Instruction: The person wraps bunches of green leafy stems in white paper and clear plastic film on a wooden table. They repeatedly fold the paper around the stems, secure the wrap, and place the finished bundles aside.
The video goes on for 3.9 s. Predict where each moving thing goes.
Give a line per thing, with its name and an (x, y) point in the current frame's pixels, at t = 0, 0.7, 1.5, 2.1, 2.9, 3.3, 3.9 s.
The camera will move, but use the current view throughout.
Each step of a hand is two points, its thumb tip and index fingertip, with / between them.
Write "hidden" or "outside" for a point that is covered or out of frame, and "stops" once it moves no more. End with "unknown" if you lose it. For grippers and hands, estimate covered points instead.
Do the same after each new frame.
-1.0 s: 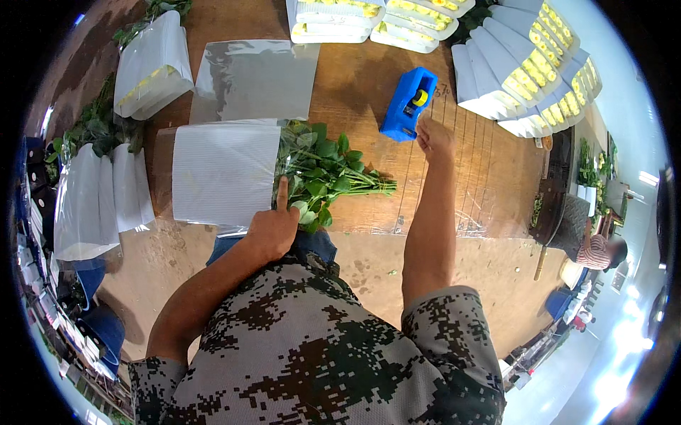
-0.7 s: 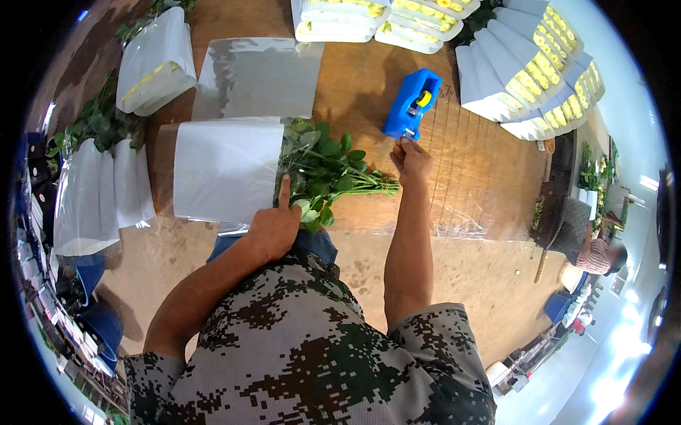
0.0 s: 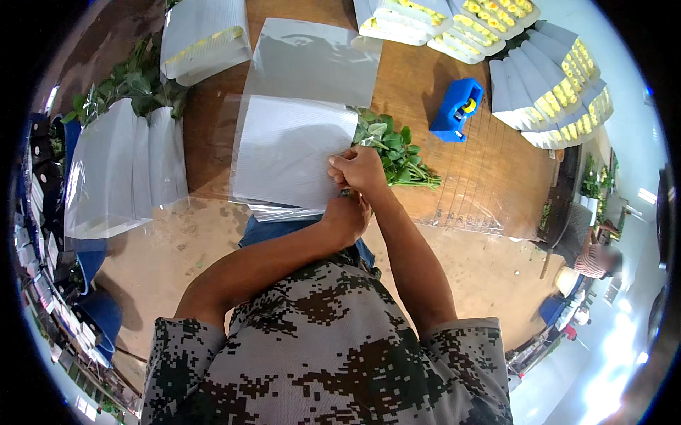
leafy flower bundle wrapped in white paper and clear film: (317, 152) (325, 155) (234, 33) (202, 4) outside (277, 97) (225, 112)
leafy flower bundle wrapped in white paper and clear film: (204, 34) (204, 34) (204, 34) (204, 34) hidden hidden (260, 199)
left hand: (362, 220)/(358, 210) (353, 115)/(333, 105) (145, 30)/(143, 47) outside/(163, 17) outside (190, 58)/(218, 79) unknown
right hand: (332, 157)/(342, 165) (308, 206)/(303, 207) (311, 84)/(301, 59) outside outside/(284, 14) (297, 70)/(286, 79) (291, 99)/(279, 98)

